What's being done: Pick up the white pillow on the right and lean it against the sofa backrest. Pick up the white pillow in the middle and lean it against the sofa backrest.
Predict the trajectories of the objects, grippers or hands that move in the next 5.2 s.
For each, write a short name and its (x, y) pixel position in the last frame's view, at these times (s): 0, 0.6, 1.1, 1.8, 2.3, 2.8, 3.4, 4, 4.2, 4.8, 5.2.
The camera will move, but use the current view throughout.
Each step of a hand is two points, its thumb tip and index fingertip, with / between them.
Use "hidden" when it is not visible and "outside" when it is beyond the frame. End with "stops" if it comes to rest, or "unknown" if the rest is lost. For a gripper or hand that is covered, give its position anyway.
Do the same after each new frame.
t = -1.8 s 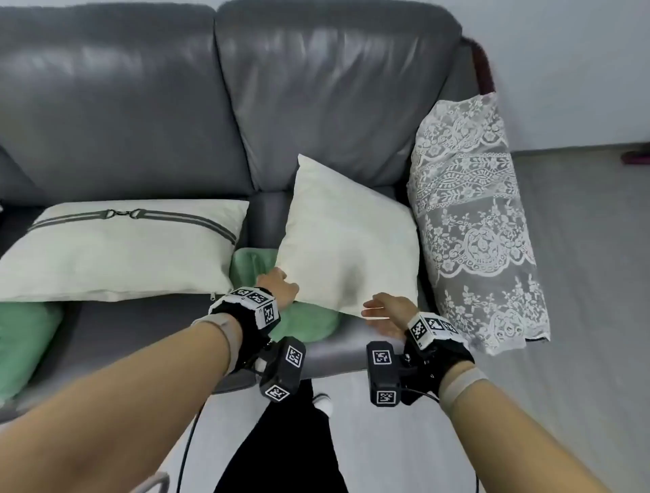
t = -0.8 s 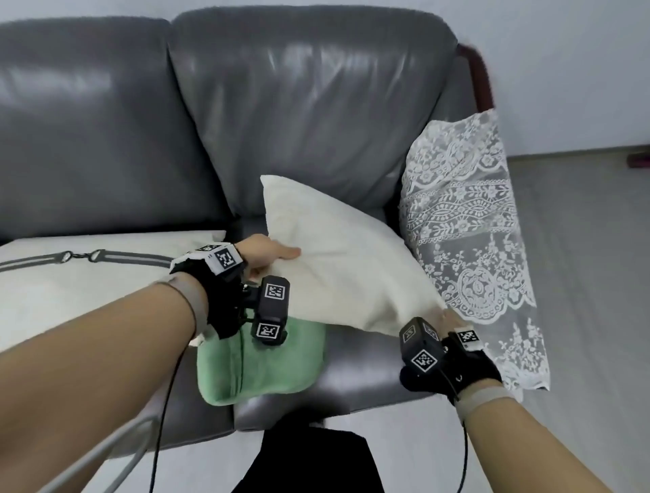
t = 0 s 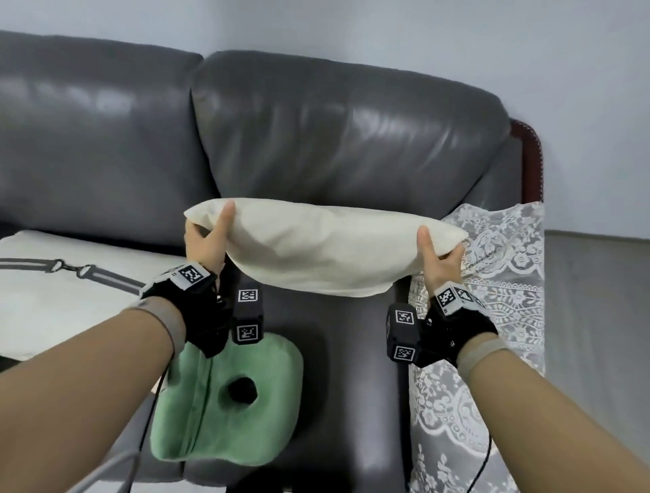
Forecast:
square white pillow: (327, 247) (344, 256) (347, 237) (353, 250) stops
long white pillow with gray strap: (71, 290) (71, 290) (71, 290) (71, 290) (71, 290) (71, 290) (45, 295) (56, 238) (69, 236) stops
left hand: (232, 203)/(216, 208) (247, 186)/(245, 199) (261, 188)/(242, 184) (92, 298)/(106, 307) outside outside outside outside outside outside outside
right hand: (422, 231)/(443, 235) (441, 210)/(453, 224) (418, 217)/(430, 225) (238, 308)/(254, 296) (19, 355)/(15, 361) (133, 337)/(174, 345) (133, 320)/(163, 338) (143, 227)/(195, 232) (130, 220)/(187, 233) (60, 249)/(91, 256) outside

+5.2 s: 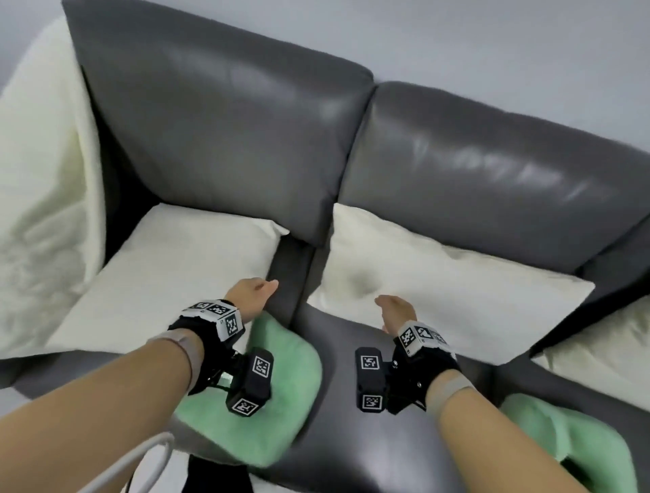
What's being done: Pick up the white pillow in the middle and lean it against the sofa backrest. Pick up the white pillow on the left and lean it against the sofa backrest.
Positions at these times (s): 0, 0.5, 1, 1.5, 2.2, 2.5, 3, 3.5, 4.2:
square white pillow: (173, 276) (173, 276) (180, 278) (147, 225) (199, 209) (200, 213) (220, 196) (225, 190) (225, 190)
green cushion with hole and yellow patch: (266, 391) (266, 391) (266, 391) (266, 391) (266, 391) (266, 391) (266, 391) (266, 391) (253, 382)
left hand: (274, 281)/(271, 298) (126, 298)/(130, 307) (111, 302)/(102, 337) (68, 204)/(71, 237) (110, 160)/(118, 172) (107, 130)/(112, 138) (148, 119)/(160, 128) (170, 147)/(188, 155) (223, 325)/(208, 321)
right hand: (377, 301)/(375, 301) (228, 338)/(246, 353) (213, 330)/(215, 346) (199, 251)/(189, 275) (253, 220)/(260, 231) (260, 170)/(266, 193) (293, 162)/(293, 168) (306, 195)/(321, 197) (291, 392)/(326, 397)

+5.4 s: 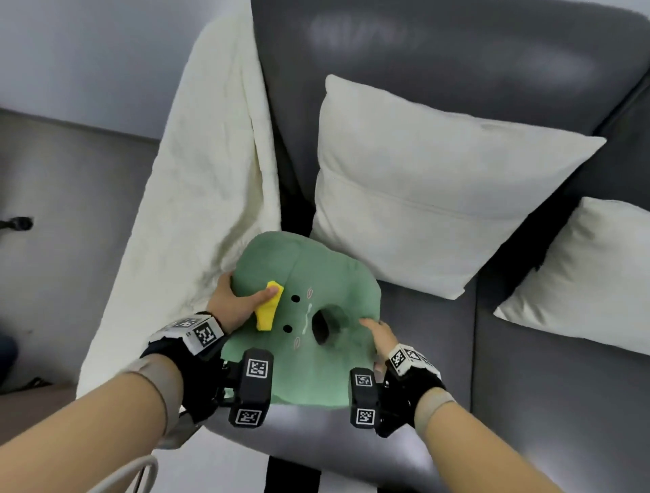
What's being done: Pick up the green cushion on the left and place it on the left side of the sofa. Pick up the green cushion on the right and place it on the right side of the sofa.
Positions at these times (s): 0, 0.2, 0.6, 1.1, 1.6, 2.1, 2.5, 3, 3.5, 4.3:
green cushion with hole and yellow patch: (303, 317) (290, 323) (284, 322) (288, 304) (288, 304) (288, 304) hidden hidden hidden hidden
left hand: (275, 288)/(241, 274) (266, 299)/(230, 280) (259, 299)/(224, 274) (293, 292)/(274, 260) (599, 407)/(595, 405) outside outside outside outside outside
right hand: (352, 319)/(360, 323) (337, 322)/(336, 326) (333, 325)/(325, 325) (383, 334)/(379, 337) outside outside outside outside outside outside

